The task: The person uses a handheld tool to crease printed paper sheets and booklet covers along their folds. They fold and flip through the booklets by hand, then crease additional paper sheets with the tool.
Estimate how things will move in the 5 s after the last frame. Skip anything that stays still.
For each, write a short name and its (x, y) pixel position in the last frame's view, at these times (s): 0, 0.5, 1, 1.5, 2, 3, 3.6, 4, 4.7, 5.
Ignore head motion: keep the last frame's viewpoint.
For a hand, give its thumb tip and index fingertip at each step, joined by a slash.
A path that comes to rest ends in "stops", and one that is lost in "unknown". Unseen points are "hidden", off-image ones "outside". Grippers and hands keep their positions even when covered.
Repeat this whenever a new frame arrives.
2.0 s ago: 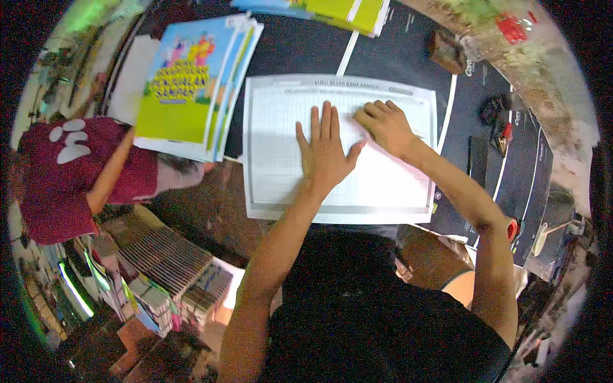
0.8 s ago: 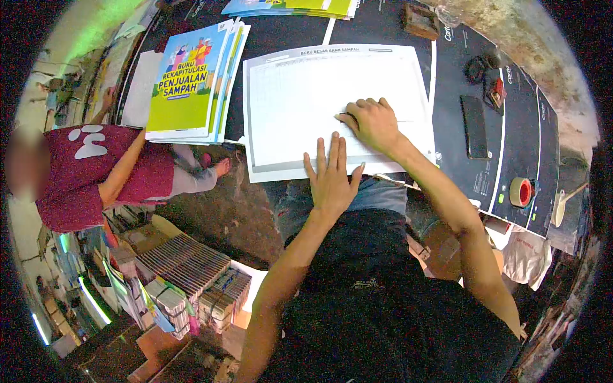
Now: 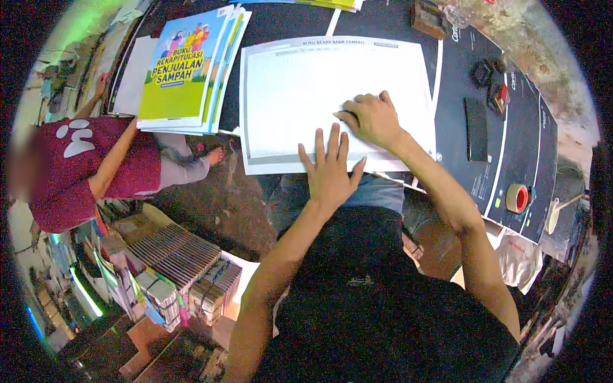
slim dark creasing tool: (369, 117) (369, 118) (370, 118) (371, 122) (370, 121) (370, 117) (366, 116) (369, 110) (373, 98) (361, 103)
right hand: (341, 115)/(349, 112) (339, 114)/(350, 114) (342, 112)/(354, 113) (342, 114)/(353, 114) (341, 112)/(353, 111) (340, 113)/(350, 111) (338, 114)/(345, 109) (346, 111)/(347, 104) (350, 101)/(358, 97) (336, 113)/(344, 106)

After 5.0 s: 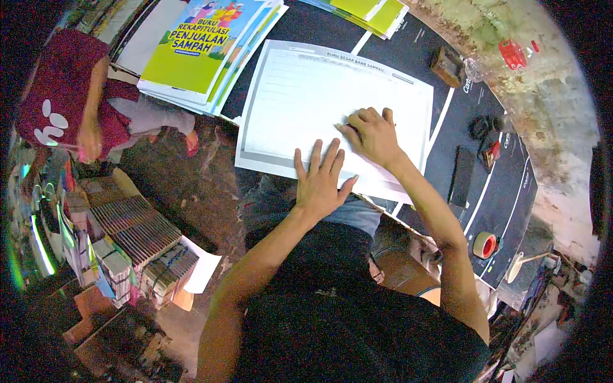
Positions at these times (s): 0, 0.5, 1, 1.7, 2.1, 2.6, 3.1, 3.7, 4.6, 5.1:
slim dark creasing tool: (367, 127) (364, 116) (352, 111) (345, 109) (347, 108) (345, 109) (377, 123) (357, 150) (350, 153) (378, 135)
left hand: (353, 179)/(340, 153) (354, 179)/(340, 153) (353, 180)/(339, 153) (352, 181)/(338, 153) (352, 180)/(340, 150) (352, 180)/(338, 152) (354, 160)/(329, 130) (351, 164)/(328, 131) (347, 168)/(328, 132) (351, 163)/(327, 133)
right hand: (342, 131)/(350, 125) (340, 132)/(346, 126) (338, 134)/(339, 123) (337, 137)/(336, 128) (335, 135)/(335, 124) (336, 135)/(334, 126) (366, 128)/(372, 125) (356, 159)/(350, 133) (351, 159)/(344, 136) (377, 137)/(376, 129)

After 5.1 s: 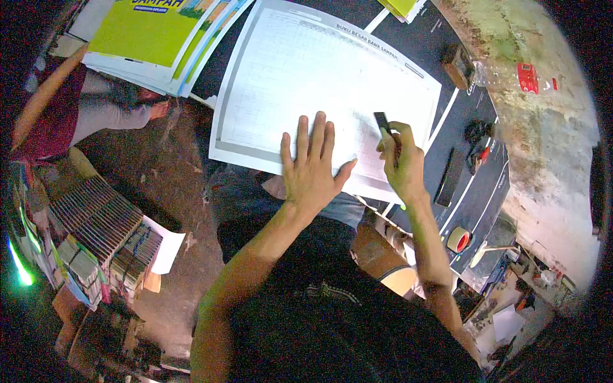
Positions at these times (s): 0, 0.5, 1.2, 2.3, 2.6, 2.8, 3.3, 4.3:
slim dark creasing tool: (388, 137) (357, 136) (366, 113) (386, 143) (377, 141) stops
left hand: (351, 163)/(327, 124) (351, 163)/(327, 124) (352, 165)/(327, 126) (356, 166)/(352, 119) (357, 166)/(350, 115) (354, 167)/(348, 114) (365, 173)/(356, 120) (233, 269)/(235, 268)
right hand: (386, 138)/(386, 129) (355, 138)/(358, 131) (368, 125)/(361, 112) (365, 135)/(373, 130) (359, 135)/(366, 130) (360, 137)/(367, 134) (374, 137)/(380, 137) (364, 137)/(380, 138)

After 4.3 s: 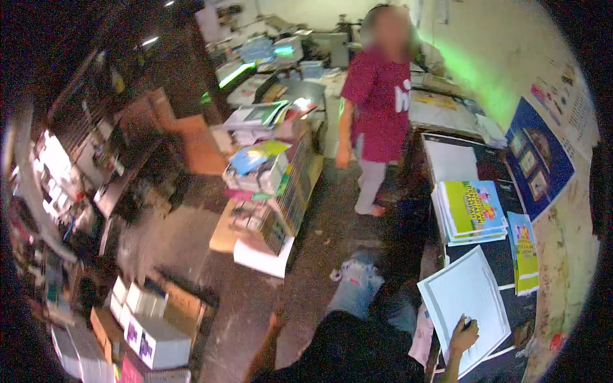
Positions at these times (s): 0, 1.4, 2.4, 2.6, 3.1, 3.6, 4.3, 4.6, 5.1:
slim dark creasing tool: (466, 325) (469, 325) (470, 326) (469, 326) (472, 321) (476, 315) stops
left hand: (293, 318)/(290, 320) (452, 325)/(462, 306) stops

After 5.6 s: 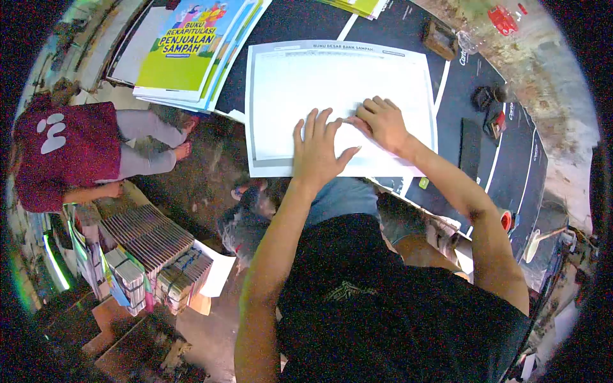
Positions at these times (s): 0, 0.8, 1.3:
right hand: (351, 119)/(358, 113) (367, 130)/(357, 123) (368, 124)/(354, 115)

